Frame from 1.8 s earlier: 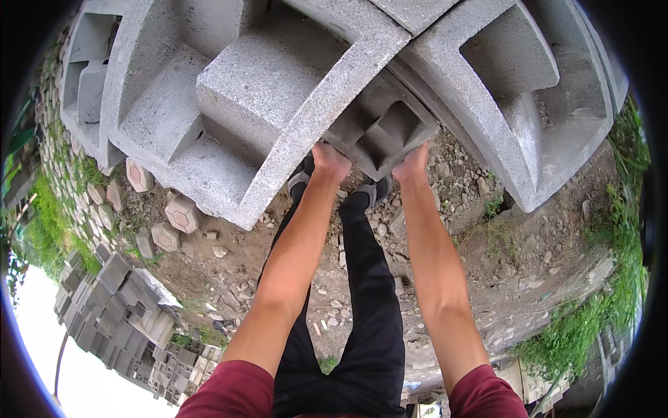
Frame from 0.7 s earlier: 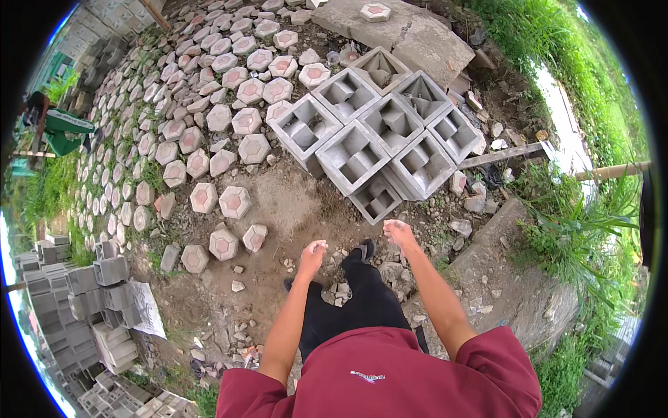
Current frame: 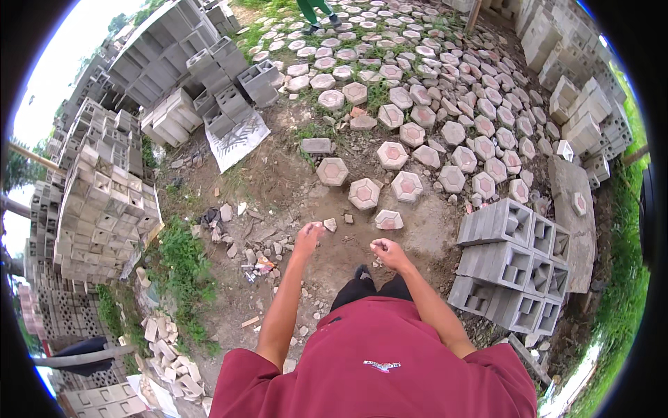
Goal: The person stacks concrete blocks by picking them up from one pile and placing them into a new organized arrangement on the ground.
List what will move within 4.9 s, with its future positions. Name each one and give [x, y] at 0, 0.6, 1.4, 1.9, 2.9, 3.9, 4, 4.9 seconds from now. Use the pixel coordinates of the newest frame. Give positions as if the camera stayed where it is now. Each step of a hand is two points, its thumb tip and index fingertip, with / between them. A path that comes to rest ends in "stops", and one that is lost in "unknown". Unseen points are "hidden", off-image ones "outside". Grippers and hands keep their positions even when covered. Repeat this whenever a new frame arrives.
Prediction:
left hand: [319, 225]/[321, 225] [260, 243]/[267, 239] [225, 194]/[231, 190] [184, 152]/[189, 150] [147, 128]/[152, 127] [132, 114]/[137, 114] [135, 113]/[140, 113] [202, 125]/[202, 131]
right hand: [374, 245]/[374, 243] [309, 204]/[311, 208] [262, 166]/[264, 172] [213, 131]/[215, 136] [172, 100]/[175, 105] [166, 102]/[167, 106] [168, 102]/[168, 105] [216, 126]/[223, 131]

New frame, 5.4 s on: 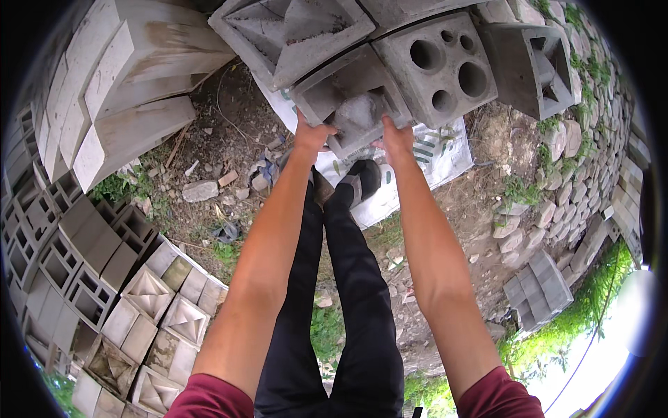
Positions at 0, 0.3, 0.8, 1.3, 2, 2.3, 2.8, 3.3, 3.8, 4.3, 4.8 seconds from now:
square concrete block with rounded inner bulge: [353, 101] [346, 122] outside outside outside outside outside [505, 396] [514, 380] [524, 361] [520, 345]
left hand: [338, 131]/[311, 104] [328, 148]/[310, 121] [211, 370]/[291, 322] unknown
right hand: [385, 114]/[399, 115] [382, 142]/[395, 136] [447, 401]/[466, 377] outside outside outside outside/[487, 416] [487, 404]/[491, 396] [502, 389]/[504, 380] [516, 368]/[513, 362] [511, 350]/[510, 346]

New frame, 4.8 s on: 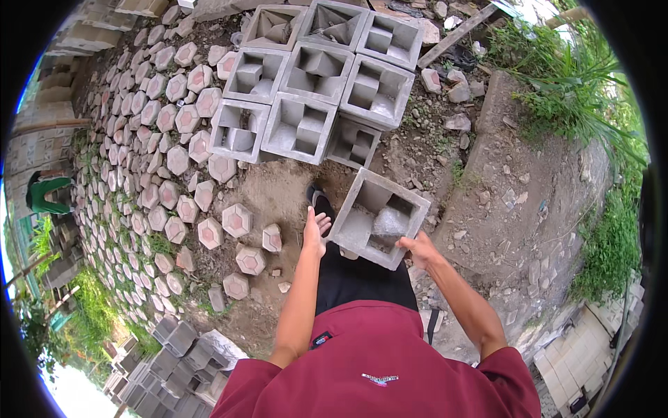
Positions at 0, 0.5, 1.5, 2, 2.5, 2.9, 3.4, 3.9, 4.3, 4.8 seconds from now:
square concrete block with rounded inner bulge: [378, 218] [371, 176] [356, 148] [357, 148] [356, 146] [354, 145] [354, 145] [354, 145] [354, 145] hidden
left hand: [313, 208]/[329, 215] [357, 191]/[350, 187] [344, 166]/[337, 163] [341, 165]/[337, 164] [342, 165]/[343, 171] [345, 163]/[342, 166] [303, 214]/[313, 219] [296, 275]/[302, 270] [279, 355]/[281, 349] [302, 390]/[300, 386]
right hand: [399, 243]/[399, 231] [386, 192]/[391, 184] [371, 163]/[373, 157] [373, 158]/[376, 151] [370, 160]/[375, 150] [373, 166]/[380, 153] [391, 206]/[394, 208] [363, 218]/[364, 215] [301, 313]/[302, 309] [274, 359]/[274, 355]

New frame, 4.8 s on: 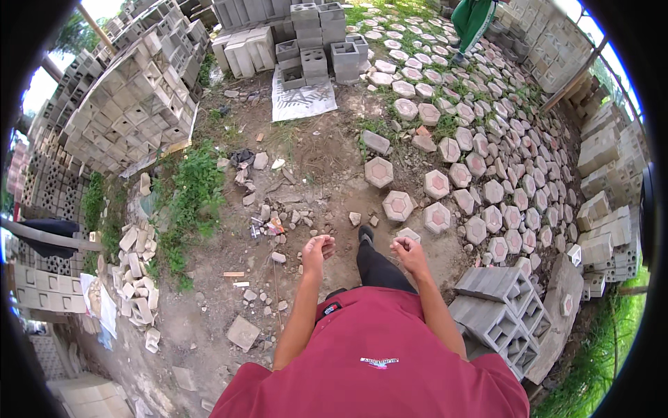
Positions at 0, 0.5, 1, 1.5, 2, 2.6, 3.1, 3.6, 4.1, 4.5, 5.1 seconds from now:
left hand: [322, 236]/[328, 236] [293, 146]/[300, 148] [254, 113]/[260, 113] [225, 71]/[230, 71] [225, 48]/[229, 49] [225, 30]/[229, 31] [224, 26]/[227, 27] [239, 11]/[243, 12] [257, 6]/[259, 8] [264, 15]/[264, 18] [284, 40]/[283, 46]
right hand: [396, 243]/[395, 241] [354, 137]/[353, 140] [300, 103]/[301, 107] [275, 63]/[275, 68] [253, 35]/[254, 39] [248, 23]/[248, 27] [242, 24]/[242, 27] [264, 8]/[264, 11] [273, 11]/[273, 14] [272, 18]/[270, 23] [290, 54]/[287, 61]

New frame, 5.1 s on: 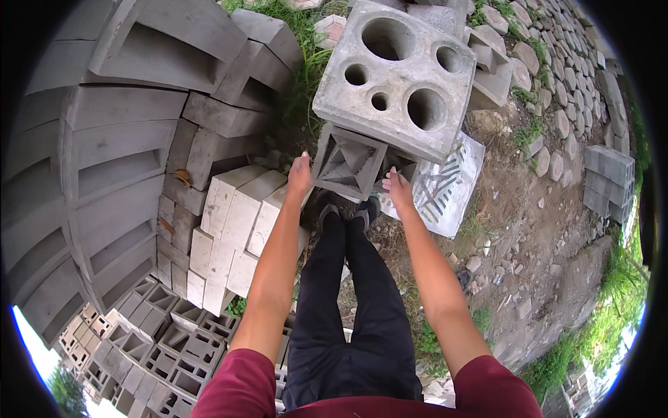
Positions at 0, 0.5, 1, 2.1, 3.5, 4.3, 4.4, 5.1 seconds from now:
square concrete block with star pattern: [350, 160] [351, 161] [362, 213] [555, 356] [629, 291] [628, 265] [628, 265] [630, 246]
left hand: [305, 154]/[308, 159] [318, 147]/[326, 152] [322, 193]/[331, 191] [579, 316]/[565, 310] unknown
right hand: [393, 169]/[387, 177] [396, 159]/[377, 157] [407, 206]/[388, 203] [567, 373]/[556, 345] [621, 318]/[617, 303] [626, 278]/[622, 275] [625, 277]/[622, 274] [627, 256]/[624, 255]

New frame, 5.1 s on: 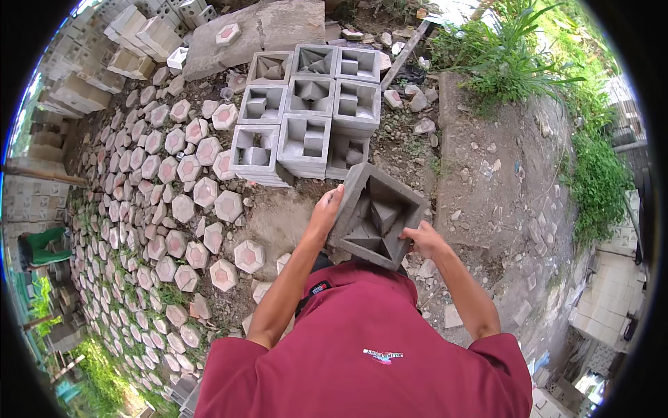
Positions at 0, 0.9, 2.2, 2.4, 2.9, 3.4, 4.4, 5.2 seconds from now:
square concrete block with star pattern: [378, 216] [360, 167] [355, 158] [355, 158] [355, 158] hidden hidden hidden
left hand: [339, 185]/[345, 190] [356, 183]/[344, 180] [336, 187]/[333, 188] [333, 200]/[331, 199] [336, 333]/[332, 328] [343, 386]/[338, 381] outside outside
right hand: [402, 233]/[406, 227] [378, 172]/[380, 169] [379, 165]/[381, 161] [373, 175]/[372, 167] [332, 276]/[325, 267] [307, 352]/[302, 348] outside outside

